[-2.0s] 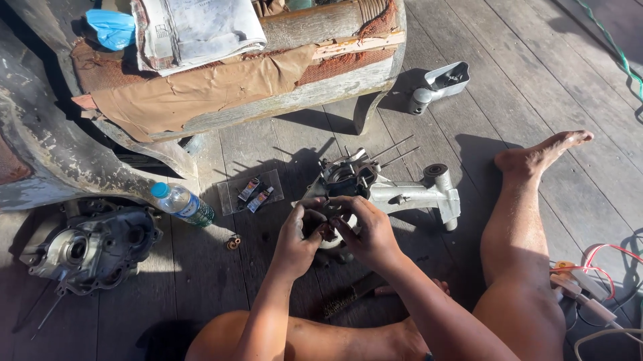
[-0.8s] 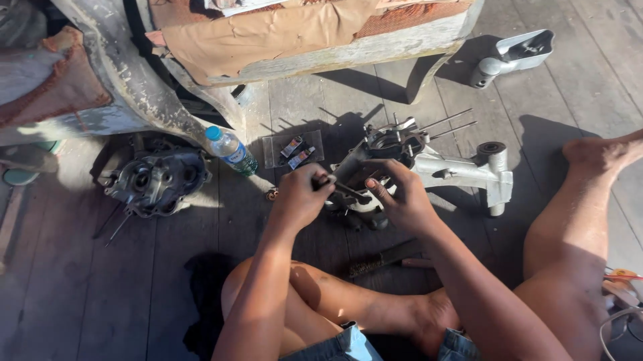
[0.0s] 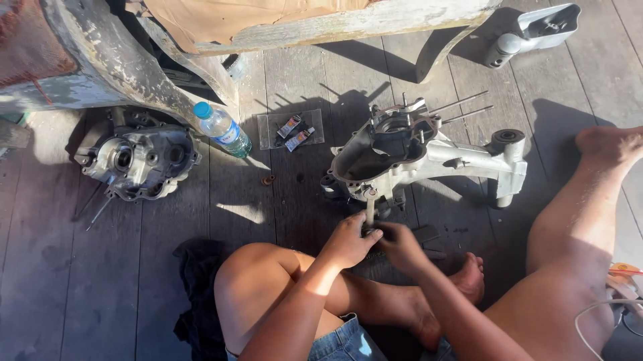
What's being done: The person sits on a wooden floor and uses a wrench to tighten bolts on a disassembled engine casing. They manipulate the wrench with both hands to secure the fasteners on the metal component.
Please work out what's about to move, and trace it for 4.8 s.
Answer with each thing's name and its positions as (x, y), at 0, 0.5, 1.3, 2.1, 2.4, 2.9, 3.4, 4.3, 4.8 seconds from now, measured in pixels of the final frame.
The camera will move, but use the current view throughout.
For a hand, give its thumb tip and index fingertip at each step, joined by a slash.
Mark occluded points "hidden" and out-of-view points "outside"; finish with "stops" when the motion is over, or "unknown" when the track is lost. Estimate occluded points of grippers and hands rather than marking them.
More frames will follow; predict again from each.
silver combination wrench: (370, 212) (349, 186) (418, 182) (347, 193) (359, 166) (402, 171) (384, 202) (355, 201) (339, 167)
engine casing half with long arm and studs: (402, 157) (402, 157) (402, 157) (402, 157) (402, 157) (402, 157) (402, 157) (409, 148) (410, 148)
left hand: (383, 232)/(374, 222) (334, 199)/(337, 190) (382, 213)/(385, 208) (323, 206)/(323, 203) (342, 156)/(338, 152) (381, 173)/(373, 167) (379, 228)/(378, 214) (356, 222)/(353, 215) (324, 167)/(324, 162)
right hand: (373, 238)/(372, 232) (405, 193)/(409, 182) (444, 181)/(446, 184) (402, 201)/(400, 197) (384, 173)/(387, 141) (414, 157)/(421, 151) (389, 218)/(389, 218) (383, 184)/(368, 170) (374, 186)/(367, 166)

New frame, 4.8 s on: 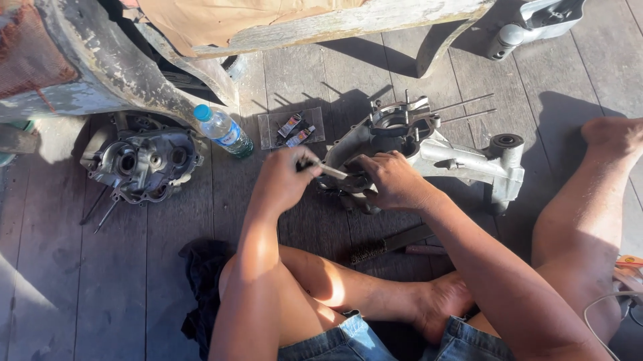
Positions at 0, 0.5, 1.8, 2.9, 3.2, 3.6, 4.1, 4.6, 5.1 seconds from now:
silver combination wrench: (331, 171) (362, 151) (379, 205) (344, 207) (333, 195) (353, 167) (389, 158) (379, 168) (401, 213)
engine casing half with long arm and studs: (404, 149) (418, 151) (418, 151) (408, 156) (408, 156) (417, 155) (420, 154) (416, 159) (415, 163)
left hand: (315, 172)/(316, 167) (365, 139)/(367, 100) (358, 201)/(353, 205) (339, 219)/(334, 220) (323, 200)/(315, 202) (345, 164)/(346, 154) (382, 169)/(397, 139) (374, 209)/(370, 188) (370, 208)/(370, 195)
right hand: (368, 189)/(361, 169) (358, 141)/(356, 128) (385, 216)/(392, 222) (388, 196)/(373, 167) (386, 201)/(374, 167) (391, 202)/(377, 165) (406, 190)/(402, 159) (380, 153)/(375, 147) (412, 226)/(416, 220)

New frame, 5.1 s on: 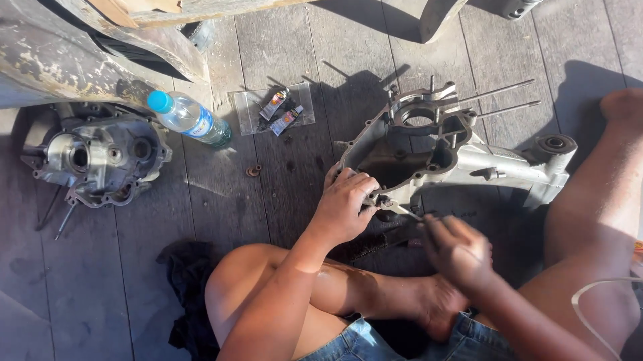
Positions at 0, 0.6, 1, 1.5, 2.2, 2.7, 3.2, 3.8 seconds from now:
silver combination wrench: (412, 215) (381, 215) (366, 218) (366, 181) (366, 187) (418, 189) (391, 212) (389, 215)
left hand: (375, 209)/(376, 194) (377, 234)/(373, 226) (373, 229)/(369, 235) (354, 182)/(354, 178) (381, 216)/(377, 180) (390, 207)/(378, 191) (388, 228)/(372, 240) (400, 222)/(410, 230)
right hand: (424, 231)/(429, 224) (385, 243)/(388, 238) (398, 215)/(387, 178) (394, 226)/(383, 179) (352, 173)/(345, 169) (448, 177)/(454, 176) (410, 233)/(413, 235) (410, 183)/(412, 176)

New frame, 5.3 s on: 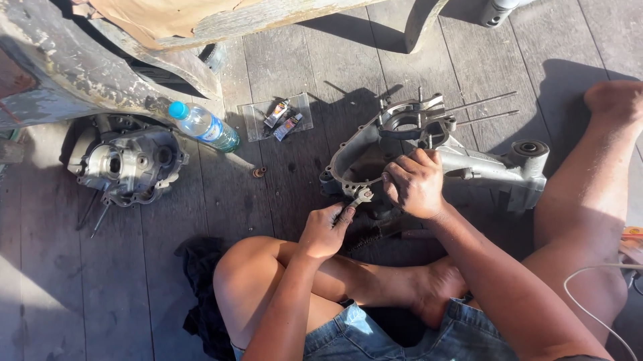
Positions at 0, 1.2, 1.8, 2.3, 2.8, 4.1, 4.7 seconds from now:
silver combination wrench: (350, 208) (345, 169) (325, 172) (392, 181) (381, 213) (385, 230) (385, 236)
left hand: (353, 208)/(349, 226) (349, 177)/(349, 150) (361, 201)/(354, 172) (364, 198)/(367, 179) (353, 203)/(359, 182) (358, 199)/(361, 185) (364, 204)/(361, 189)
right hand: (383, 173)/(391, 176) (387, 167)/(382, 164) (323, 159)/(334, 161) (421, 160)/(432, 171) (393, 218)/(390, 222) (387, 240)/(384, 229) (389, 240)/(386, 235)

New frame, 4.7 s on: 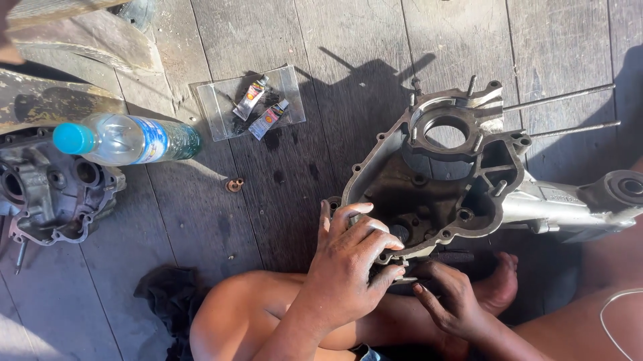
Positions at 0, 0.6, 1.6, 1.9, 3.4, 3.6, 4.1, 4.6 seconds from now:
silver combination wrench: (410, 281) (420, 278) (457, 265) (439, 268) (426, 261) (431, 263) (451, 259) (474, 246)
engine casing half with long arm and studs: (465, 187) (466, 196) (474, 200) (474, 201) (475, 208) (476, 207) (475, 202) (481, 208)
left hand: (397, 272)/(395, 253) (382, 272)/(395, 254) (392, 266)/(398, 252) (389, 266)/(398, 251) (399, 261)/(411, 245) (399, 260)/(410, 244) (402, 255)/(411, 242) (404, 255)/(411, 239)
right hand: (416, 289)/(411, 280) (426, 288)/(425, 280) (446, 274)/(440, 269) (437, 273)/(429, 267) (425, 276)/(418, 269) (432, 278)/(424, 268) (450, 271)/(447, 261) (513, 248)/(513, 234)

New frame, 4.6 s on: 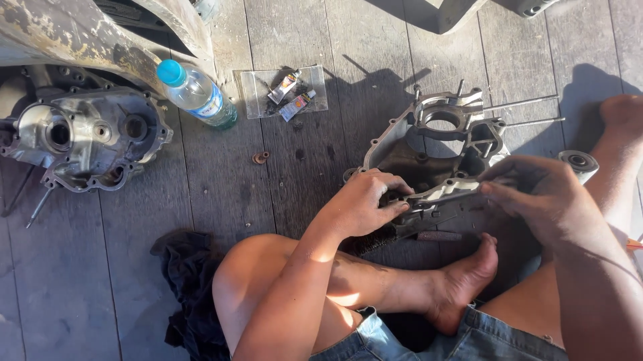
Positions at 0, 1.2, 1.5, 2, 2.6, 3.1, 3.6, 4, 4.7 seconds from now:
silver combination wrench: (457, 196) (414, 230) (455, 206) (391, 229) (416, 233) (413, 236) (426, 232) (407, 226) (400, 226)
left hand: (403, 206)/(408, 195) (399, 205)/(406, 191) (398, 205)/(405, 186) stops
right hand: (486, 191)/(486, 184) (403, 261)/(398, 243) (485, 221)/(496, 206) (358, 266)/(354, 257) (417, 226)/(442, 204) (423, 244)/(424, 234) (426, 241)/(412, 246) (408, 235)/(395, 236) (394, 236)/(383, 233)

